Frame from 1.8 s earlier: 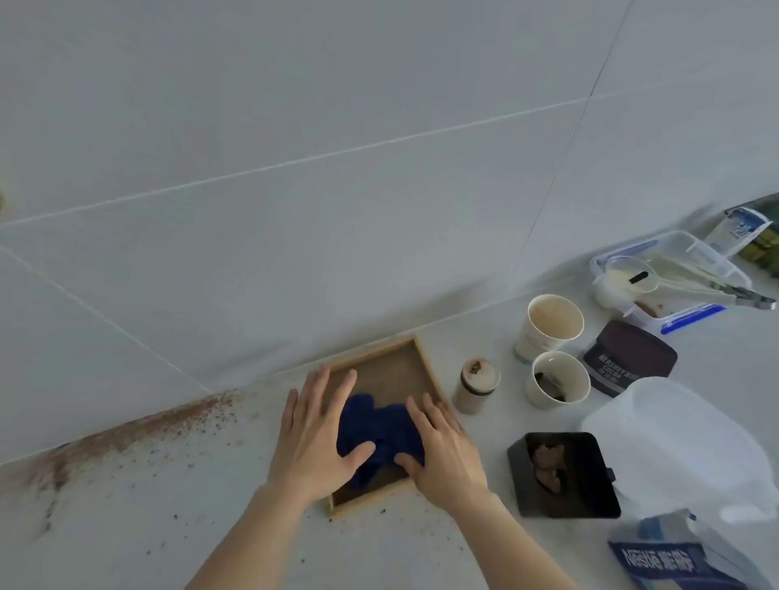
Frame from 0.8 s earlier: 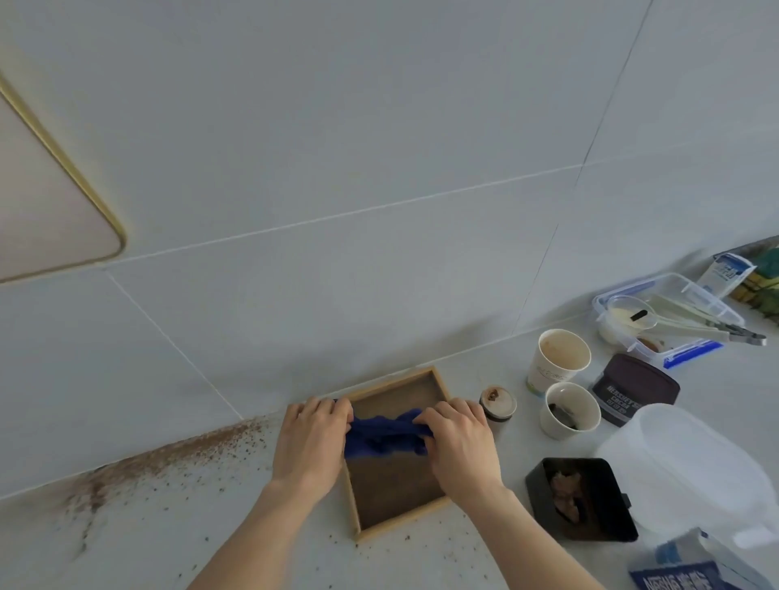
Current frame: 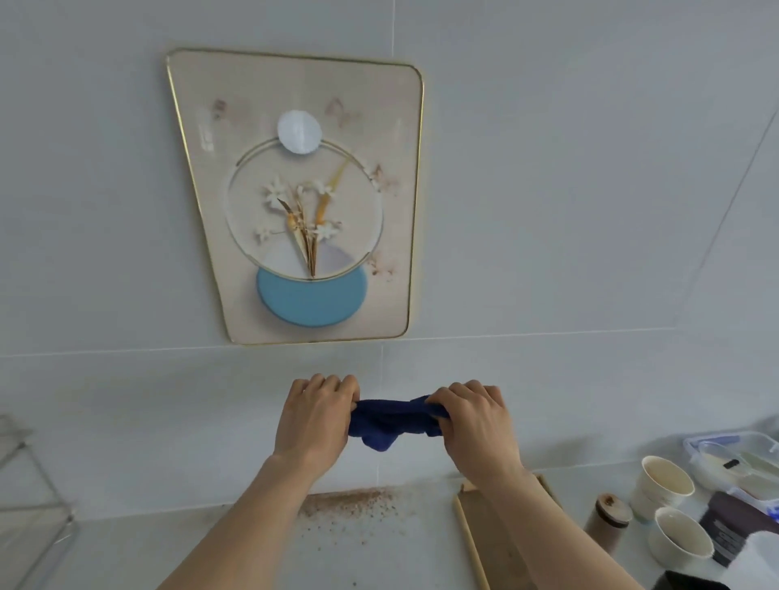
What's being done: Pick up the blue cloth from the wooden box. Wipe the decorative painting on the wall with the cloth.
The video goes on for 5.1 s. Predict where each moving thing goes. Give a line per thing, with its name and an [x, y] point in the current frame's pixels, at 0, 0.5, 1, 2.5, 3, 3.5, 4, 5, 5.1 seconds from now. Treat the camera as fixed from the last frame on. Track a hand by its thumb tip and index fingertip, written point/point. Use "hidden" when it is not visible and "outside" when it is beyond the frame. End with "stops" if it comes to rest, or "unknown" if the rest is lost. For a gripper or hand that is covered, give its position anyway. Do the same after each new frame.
blue cloth: [393, 418] [338, 388] [387, 316] [394, 234] [388, 278] [411, 241] [383, 181] [391, 202] [395, 199]
left hand: [345, 398]/[354, 393] [289, 364]/[294, 364] [364, 310]/[368, 307] [348, 238]/[347, 198] [349, 237]/[349, 197] [354, 229]/[346, 179] [367, 229]/[332, 162] stops
right hand: [445, 421]/[435, 413] [393, 383]/[376, 372] [384, 306]/[382, 299] [401, 245]/[395, 236] [403, 292]/[392, 282] [411, 255]/[411, 238] [393, 208]/[381, 192] [408, 220]/[394, 212] [415, 214]/[399, 204]

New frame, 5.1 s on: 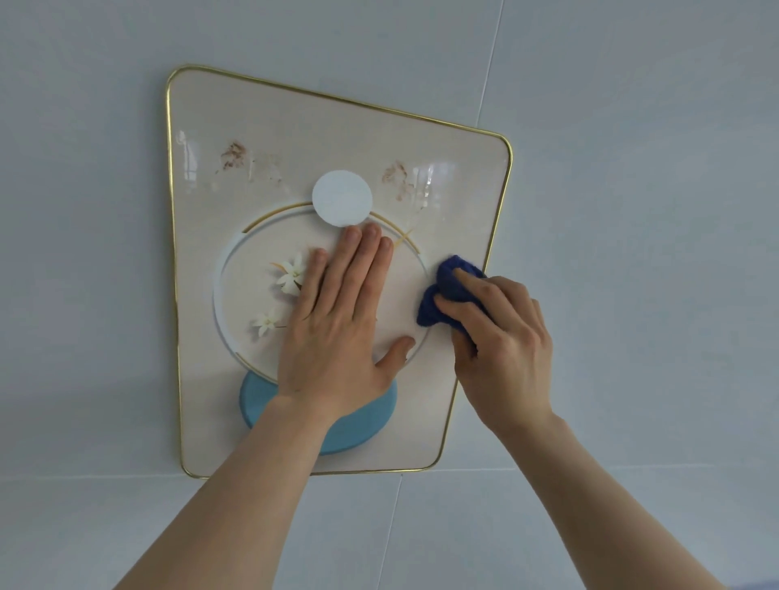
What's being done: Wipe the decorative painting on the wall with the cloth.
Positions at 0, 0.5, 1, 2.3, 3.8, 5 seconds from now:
blue cloth: [450, 292] [458, 335] [434, 196] [434, 273] [220, 164] [289, 326]
left hand: [403, 324]/[373, 232] [403, 326]/[373, 231] [390, 280]/[323, 153] [397, 285]/[328, 151] [257, 240]/[156, 126] [221, 294]/[164, 187]
right hand: [473, 314]/[454, 298] [480, 369]/[457, 349] [440, 219]/[434, 192] [450, 301]/[429, 276] [224, 196]/[215, 186] [293, 272]/[276, 248]

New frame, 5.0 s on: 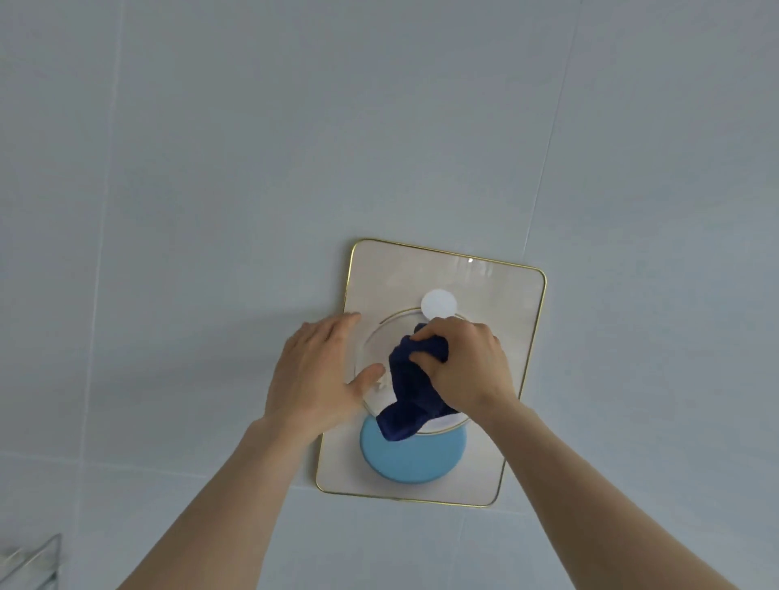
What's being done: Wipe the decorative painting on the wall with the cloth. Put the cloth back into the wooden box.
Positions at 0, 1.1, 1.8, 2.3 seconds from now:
blue cloth: [413, 383] [577, 520] outside outside
left hand: [382, 362]/[353, 302] [549, 475]/[561, 477] outside outside
right hand: [419, 351]/[411, 338] [667, 519]/[654, 504] outside outside

